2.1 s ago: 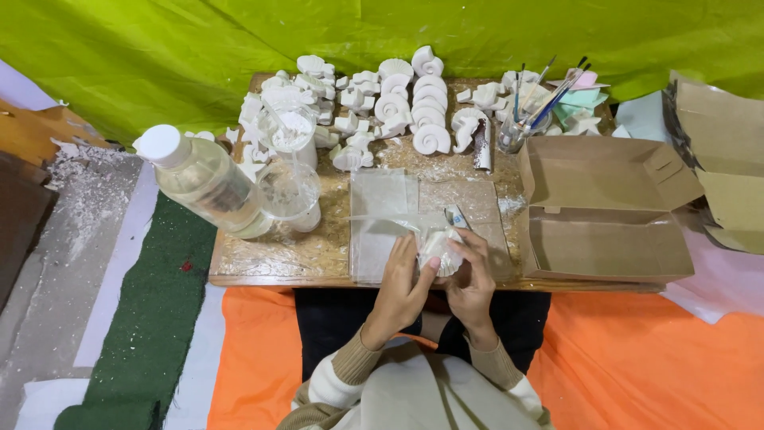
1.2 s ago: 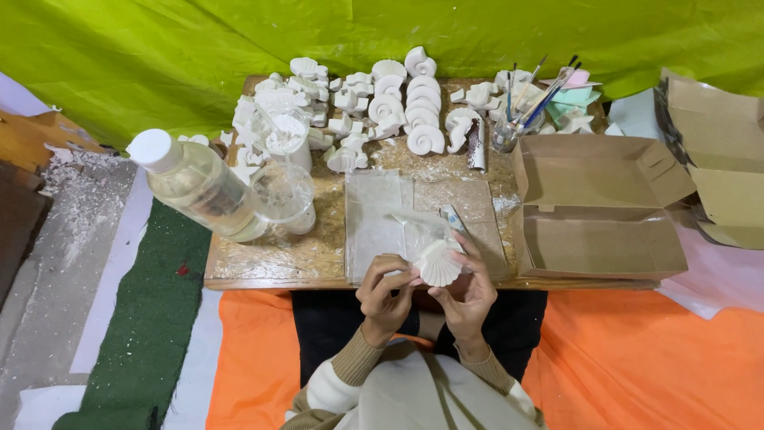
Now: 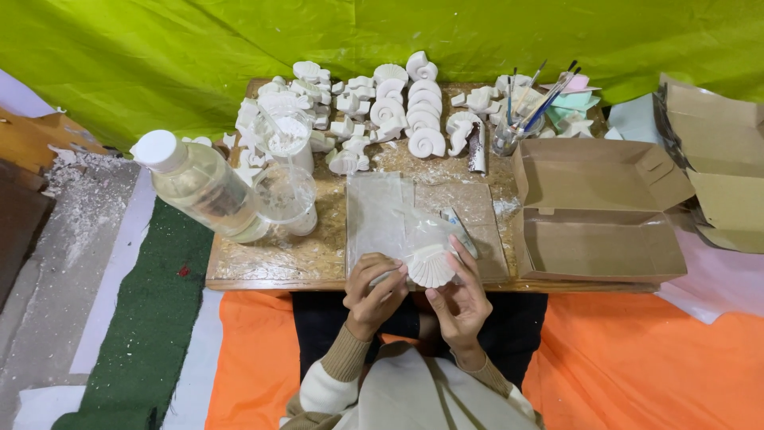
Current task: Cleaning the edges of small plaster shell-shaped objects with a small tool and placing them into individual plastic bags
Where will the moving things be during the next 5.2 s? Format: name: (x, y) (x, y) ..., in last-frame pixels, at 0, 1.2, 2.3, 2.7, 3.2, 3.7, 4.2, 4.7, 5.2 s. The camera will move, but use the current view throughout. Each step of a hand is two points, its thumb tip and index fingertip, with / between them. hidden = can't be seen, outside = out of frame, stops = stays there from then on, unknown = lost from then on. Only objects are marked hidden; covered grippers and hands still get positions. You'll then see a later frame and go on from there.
white plaster scallop shell: (430, 265) (427, 262) (420, 274) (416, 266) (420, 257) (425, 266) (449, 261) (440, 264) (441, 260)
clear plastic bag: (427, 245) (424, 244) (405, 250) (407, 253) (409, 253) (423, 259) (443, 258) (439, 270) (442, 271)
left hand: (408, 264)/(408, 268) (398, 263)/(400, 268) (421, 246)/(423, 243) (443, 257)/(434, 250) (436, 258)/(432, 239) (447, 278)/(422, 242) (448, 279)/(440, 283) (435, 281)/(437, 281) (461, 309)/(441, 321)
right hand: (429, 286)/(450, 253) (418, 278)/(439, 255) (422, 284)/(424, 274) (431, 275)/(442, 265) (445, 272)/(442, 273) (432, 269)/(435, 256) (436, 273)/(468, 260) (428, 286)/(457, 242) (447, 314)/(456, 244)

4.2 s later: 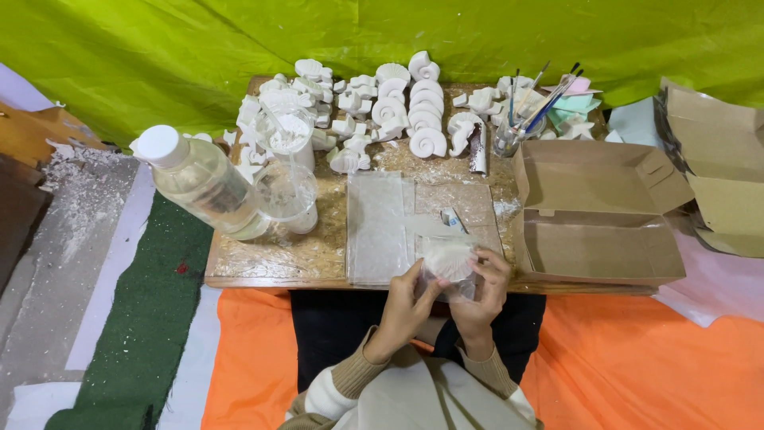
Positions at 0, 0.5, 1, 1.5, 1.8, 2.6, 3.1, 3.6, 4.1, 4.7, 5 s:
white plaster scallop shell: (450, 260) (441, 263) (442, 259) (436, 267) (424, 279) (426, 265) stops
clear plastic bag: (444, 258) (440, 269) (443, 271) (438, 277) (425, 279) (436, 276) (429, 272) (435, 277) stops
left hand: (449, 279)/(441, 282) (437, 280)/(438, 280) (461, 309)/(442, 320) (448, 303)/(422, 311) (413, 250)/(418, 223) (438, 260)/(447, 244) (443, 275)/(441, 243) (434, 268)/(430, 242) (448, 289)/(444, 245) (459, 297)/(453, 258) (449, 297)/(441, 258)
right hand: (437, 272)/(469, 259) (429, 285)/(458, 241) (447, 314)/(457, 244) (429, 290)/(454, 266) (427, 292)/(437, 276) (448, 269)/(455, 273) (448, 274)/(452, 268) (450, 281)/(446, 283) (455, 283)/(441, 271) (456, 280)/(450, 273) (455, 281)/(446, 276)

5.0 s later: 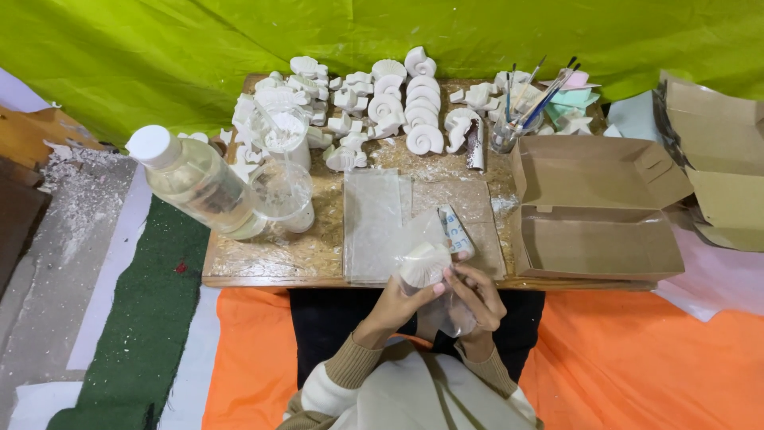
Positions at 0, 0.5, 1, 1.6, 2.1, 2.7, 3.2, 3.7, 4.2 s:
white plaster scallop shell: (424, 265) (418, 261) (417, 260) (404, 250) (414, 248) (394, 241) (388, 240) (374, 238) (378, 239)
clear plastic bag: (434, 276) (429, 275) (428, 275) (422, 279) (424, 281) (414, 283) (416, 280) (419, 267) (425, 265)
left hand: (446, 294)/(438, 256) (443, 269)/(441, 247) (456, 286)/(439, 253) (423, 263)/(425, 239) (412, 267)/(417, 247) (411, 262)/(409, 245) (398, 254)/(403, 250) (388, 243)/(380, 261) (384, 253)/(379, 272)
right hand: (451, 278)/(443, 274) (452, 279)/(437, 278) (452, 277)/(437, 278) (447, 283)/(429, 286) (441, 297)/(431, 285) (431, 300)/(426, 294) (453, 286)/(459, 278) (454, 274)/(477, 270) (480, 263)/(481, 259)

